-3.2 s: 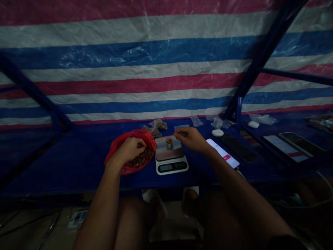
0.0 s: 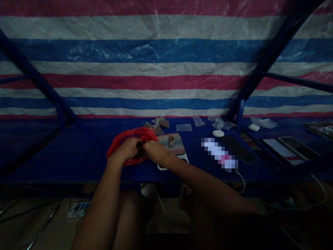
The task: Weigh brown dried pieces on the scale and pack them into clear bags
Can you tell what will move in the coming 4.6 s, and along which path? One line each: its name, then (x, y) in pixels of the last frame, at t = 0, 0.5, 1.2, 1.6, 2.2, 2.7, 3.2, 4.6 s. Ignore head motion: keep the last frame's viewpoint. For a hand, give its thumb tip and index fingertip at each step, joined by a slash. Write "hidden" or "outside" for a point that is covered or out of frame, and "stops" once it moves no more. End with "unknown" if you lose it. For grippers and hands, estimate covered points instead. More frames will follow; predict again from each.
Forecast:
small clear zip bag: (184, 128) (184, 128) (184, 128) (184, 128) (184, 128) (184, 128) (181, 128) (152, 140)
left hand: (140, 147)/(145, 147) (143, 148)/(146, 147) (144, 145)/(147, 145) (167, 136)/(169, 135) (175, 136)/(177, 136) (172, 133)/(176, 132) (166, 131)/(169, 129) (158, 142)/(156, 132)
right hand: (147, 149)/(144, 151) (170, 134)/(165, 133) (171, 135)/(167, 136) (173, 131)/(169, 130) (179, 127)/(177, 131) (188, 128)/(183, 119) (182, 133)/(184, 124) (174, 142)/(174, 133)

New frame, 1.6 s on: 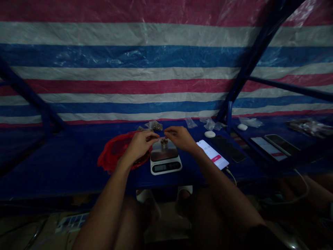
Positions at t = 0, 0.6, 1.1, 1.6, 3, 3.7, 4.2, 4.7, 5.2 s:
small clear zip bag: (176, 130) (176, 130) (176, 130) (173, 131) (144, 145) (155, 146) (155, 145) (156, 143) (156, 128)
left hand: (159, 139)/(161, 139) (167, 140)/(170, 139) (165, 137)/(169, 136) (158, 134)/(162, 133) (151, 146)/(149, 137) (160, 152)/(158, 141) (162, 150)/(161, 140) (163, 148)/(161, 138) (162, 127)/(158, 120)
right hand: (166, 134)/(162, 134) (172, 130)/(170, 134) (181, 131)/(176, 122) (175, 136)/(177, 126) (167, 145)/(167, 137) (161, 148)/(157, 140) (160, 147)/(153, 139) (162, 145)/(163, 136) (168, 146)/(165, 139)

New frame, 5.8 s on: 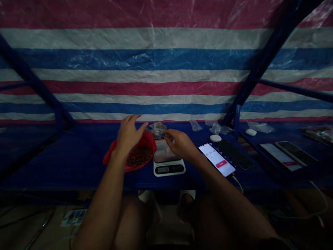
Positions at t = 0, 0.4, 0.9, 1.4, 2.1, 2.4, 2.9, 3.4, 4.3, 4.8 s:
red plastic bag of dried pieces: (133, 153) (130, 153) (130, 151) (131, 149) (130, 147) (130, 146) (129, 151) stops
right hand: (164, 140)/(160, 136) (152, 144)/(153, 135) (147, 142)/(147, 130) (136, 161)/(135, 156) (137, 156)/(136, 156) (136, 154)/(135, 154) (140, 153)/(138, 152) (155, 140)/(152, 141) (174, 144)/(167, 143) (158, 138)/(154, 140)

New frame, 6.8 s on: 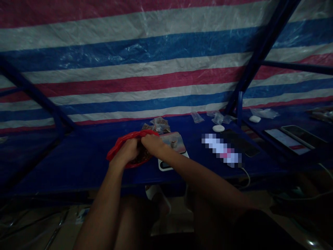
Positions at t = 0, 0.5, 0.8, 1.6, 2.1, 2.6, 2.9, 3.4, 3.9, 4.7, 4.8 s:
left hand: (139, 147)/(146, 144) (142, 147)/(145, 146) (146, 145)/(149, 145) (173, 138)/(177, 137) (174, 140)/(181, 138) (175, 139)/(180, 138) (176, 141)/(180, 139) (171, 133)/(176, 133) (154, 134)/(154, 141) (143, 153)/(146, 147) (143, 154)/(146, 150)
right hand: (146, 141)/(144, 144) (163, 135)/(160, 138) (173, 137)/(170, 139) (178, 131)/(171, 130) (181, 133)/(175, 132) (182, 133)/(177, 134) (183, 136)/(180, 138) (186, 135)/(178, 136) (187, 148)/(184, 151) (148, 149)/(145, 150) (145, 150)/(143, 151)

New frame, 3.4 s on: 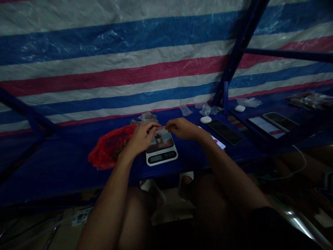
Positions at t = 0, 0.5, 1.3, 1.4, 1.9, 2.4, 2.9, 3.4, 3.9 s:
left hand: (156, 128)/(162, 127) (138, 130)/(140, 137) (130, 150)/(133, 144) (130, 151)/(133, 147) (128, 149)/(132, 147) (128, 149)/(132, 148) (127, 148)/(132, 147) (134, 145)/(137, 144) (141, 138)/(143, 137)
right hand: (172, 128)/(165, 130) (174, 142)/(171, 144) (133, 146)/(131, 147) (131, 147)/(130, 148) (132, 144)/(130, 145) (133, 148)/(130, 148) (135, 142)/(132, 145) (157, 133)/(154, 135) (158, 133)/(152, 135)

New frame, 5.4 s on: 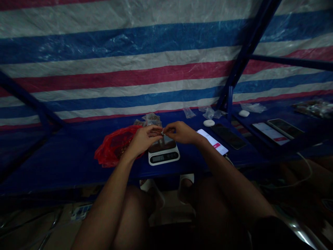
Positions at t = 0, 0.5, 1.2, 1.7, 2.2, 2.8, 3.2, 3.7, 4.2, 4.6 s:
left hand: (163, 138)/(163, 131) (161, 138)/(162, 128) (140, 132)/(144, 131) (141, 148)/(143, 147) (142, 148)/(144, 146) (144, 142)/(146, 143) (159, 135)/(160, 130) (158, 132)/(158, 126) (157, 129)/(159, 126) (141, 150)/(143, 148)
right hand: (167, 134)/(162, 135) (164, 135)/(160, 136) (169, 128)/(162, 128) (167, 130)/(161, 131) (167, 132)/(162, 132) (167, 130)/(163, 131) stops

